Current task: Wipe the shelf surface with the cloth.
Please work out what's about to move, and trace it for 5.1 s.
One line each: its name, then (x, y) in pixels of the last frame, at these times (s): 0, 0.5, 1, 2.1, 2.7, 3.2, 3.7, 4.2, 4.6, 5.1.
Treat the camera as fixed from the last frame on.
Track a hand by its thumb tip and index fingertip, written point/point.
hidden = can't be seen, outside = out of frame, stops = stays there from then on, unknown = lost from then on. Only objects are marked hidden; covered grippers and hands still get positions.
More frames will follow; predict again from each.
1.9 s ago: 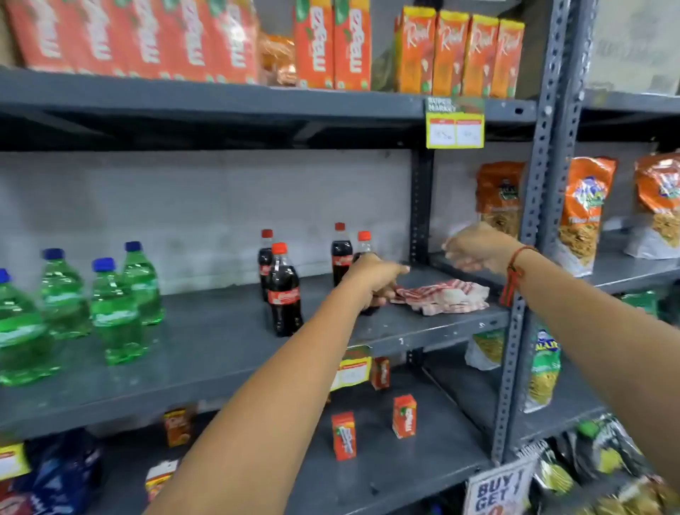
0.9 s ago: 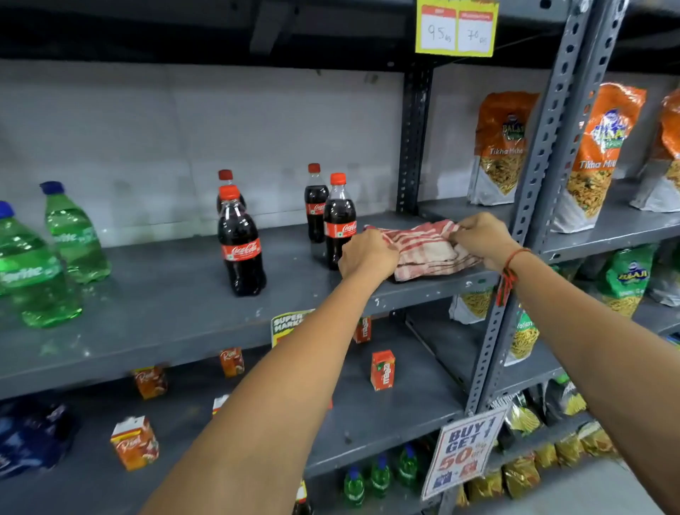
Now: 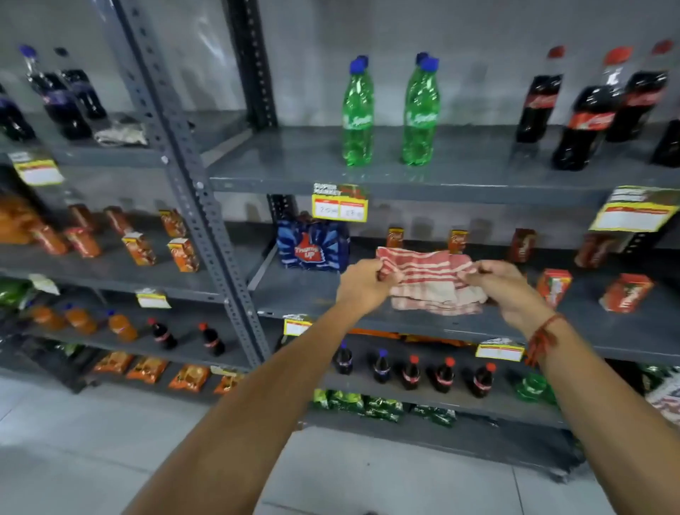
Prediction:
red and white striped cloth: (430, 280) (316, 288) (318, 297) (310, 287) (322, 296) (369, 305) (349, 303) (394, 314) (425, 302) (438, 319)
left hand: (402, 273)/(388, 286) (294, 284)/(286, 292) (300, 295)/(294, 302) (275, 292)/(279, 270) (277, 290)/(278, 269) (278, 286)/(277, 271) (316, 287)/(314, 275) (320, 290)/(318, 278) (343, 298)/(342, 284) (371, 308)/(368, 298)
right hand: (461, 280)/(461, 278) (339, 292)/(340, 288) (337, 300)/(344, 295) (298, 289)/(292, 270) (306, 295)/(308, 282) (362, 313)/(360, 292) (327, 306)/(325, 295) (381, 323)/(379, 302) (427, 318)/(419, 298) (425, 331)/(422, 308)

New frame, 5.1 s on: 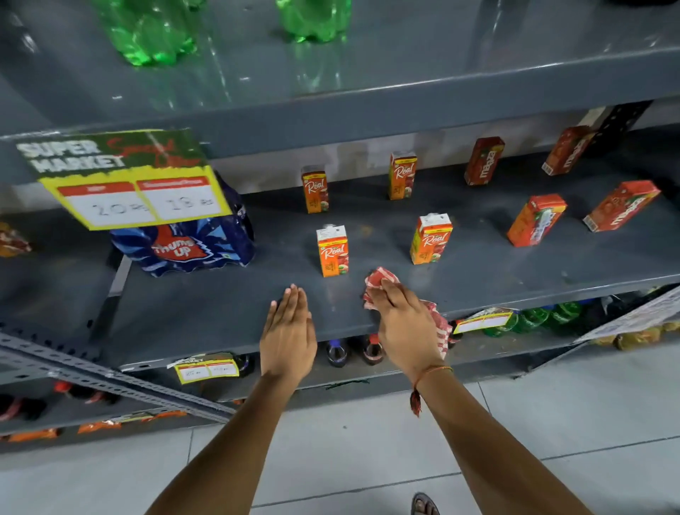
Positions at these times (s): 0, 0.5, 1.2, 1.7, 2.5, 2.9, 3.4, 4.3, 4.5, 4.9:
red and white striped cloth: (402, 302) (496, 275) (572, 271) (532, 282) outside outside (611, 167) (608, 166) (629, 177) (659, 224)
left hand: (305, 314)/(297, 294) (398, 300)/(379, 278) (402, 301)/(379, 278) (411, 300)/(382, 282) (419, 300)/(389, 285) (412, 301)/(384, 287) (412, 301)/(387, 281) stops
right hand: (388, 325)/(376, 290) (495, 299)/(478, 267) (576, 302)/(557, 263) (519, 303)/(493, 282) outside outside (610, 174)/(606, 157) (601, 183)/(596, 166) (622, 196)/(611, 183) outside/(652, 225)

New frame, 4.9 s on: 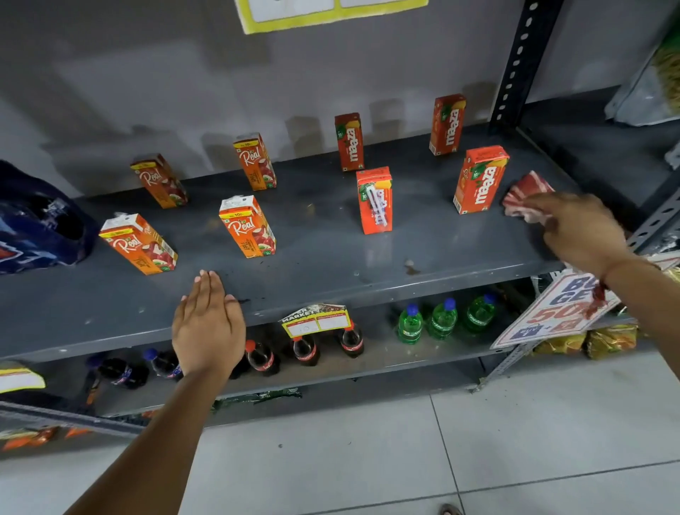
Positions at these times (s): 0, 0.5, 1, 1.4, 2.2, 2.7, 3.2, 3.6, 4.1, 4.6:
red and white striped cloth: (530, 200) (534, 303) (417, 194) (392, 149) (393, 162) (416, 202) (426, 245) (434, 314) (319, 228) (310, 168)
left hand: (226, 299)/(209, 280) (225, 300)/(209, 283) (224, 299)/(210, 281) (223, 299)/(209, 282) (225, 299)/(210, 280) (227, 300)/(209, 280) (226, 300)/(210, 282) (226, 301)/(211, 279) (222, 286)/(214, 256) (224, 286)/(218, 262)
right hand: (558, 227)/(525, 202) (532, 301)/(501, 288) (407, 168)/(394, 158) (391, 147)/(389, 136) (392, 183)/(386, 173) (406, 205)/(401, 198) (431, 269)/(419, 254) (423, 310)/(392, 296) (322, 216)/(301, 194) (307, 187)/(307, 166)

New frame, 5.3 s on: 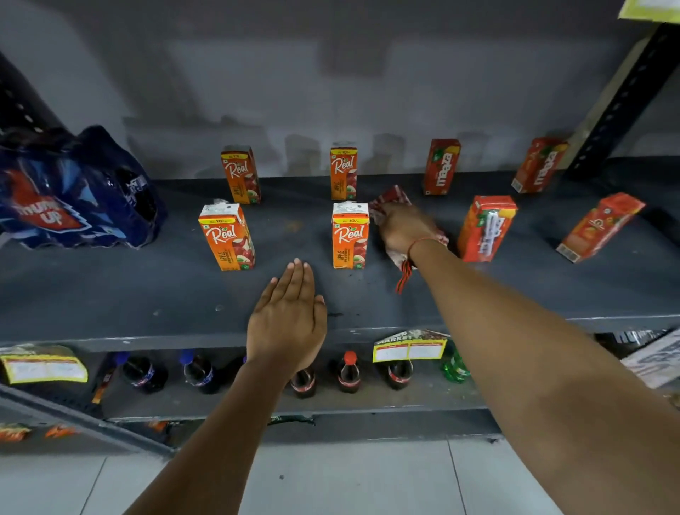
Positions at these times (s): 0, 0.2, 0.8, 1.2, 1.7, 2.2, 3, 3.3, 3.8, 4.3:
red and white striped cloth: (393, 212) (398, 232) (437, 368) (383, 341) (297, 243) (303, 193) (300, 241) (298, 276) (264, 371) (174, 262)
left hand: (318, 296)/(305, 262) (317, 295)/(304, 261) (314, 305)/(304, 268) (223, 321)/(212, 296) (162, 277)/(154, 248) (151, 276)/(153, 244) (160, 276)/(153, 245) (160, 276)/(153, 245) (155, 276)/(148, 245) (87, 286)/(87, 256)
right hand: (384, 219)/(378, 215) (390, 238)/(388, 236) (435, 368)/(390, 357) (373, 331)/(340, 306) (287, 224)/(271, 191) (281, 192)/(290, 181) (282, 247)/(285, 234) (281, 293)/(275, 259) (249, 376)/(214, 337) (153, 252)/(135, 213)

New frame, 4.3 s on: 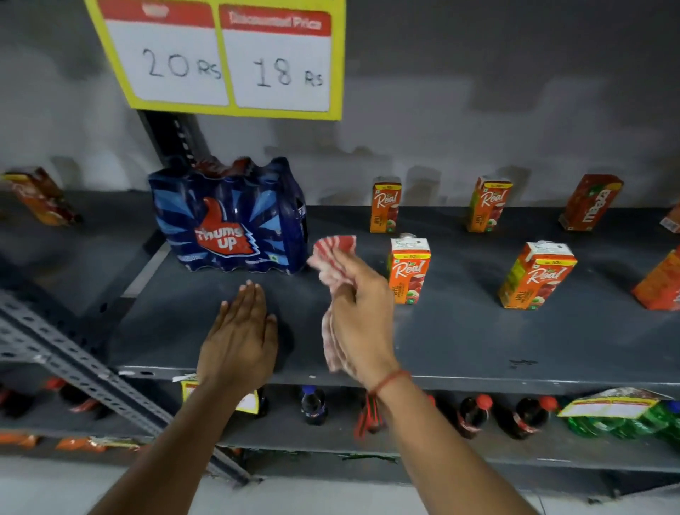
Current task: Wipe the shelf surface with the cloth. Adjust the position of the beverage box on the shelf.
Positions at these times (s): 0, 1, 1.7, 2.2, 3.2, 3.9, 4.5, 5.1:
red and white striped cloth: (335, 292) (346, 260) (329, 378) (330, 351) (316, 322) stops
left hand: (269, 315)/(255, 282) (266, 315)/(255, 281) (267, 315)/(254, 283) (268, 317)/(255, 284) (283, 294)/(275, 300) outside/(623, 269) outside/(654, 289) outside/(647, 284)
right hand: (343, 285)/(328, 244) (320, 263)/(325, 241) (341, 404)/(303, 379) (361, 371)/(312, 351) (469, 348)/(451, 322) outside outside outside

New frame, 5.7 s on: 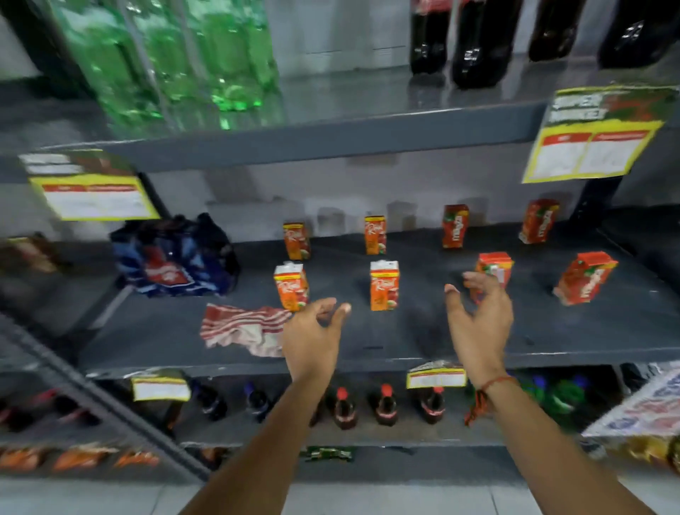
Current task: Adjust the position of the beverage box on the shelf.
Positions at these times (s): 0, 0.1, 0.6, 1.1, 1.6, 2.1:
red and white striped cloth: (245, 329) (245, 329) (263, 329) (267, 333) (349, 247) outside
left hand: (345, 303)/(336, 303) (284, 297)/(277, 298) (218, 317)/(208, 334) (216, 334)/(205, 341) (279, 242)/(267, 244) outside
right hand: (450, 286)/(465, 277) (394, 294)/(401, 283) (266, 313)/(288, 337) (276, 330)/(283, 335) (371, 253)/(379, 263) outside

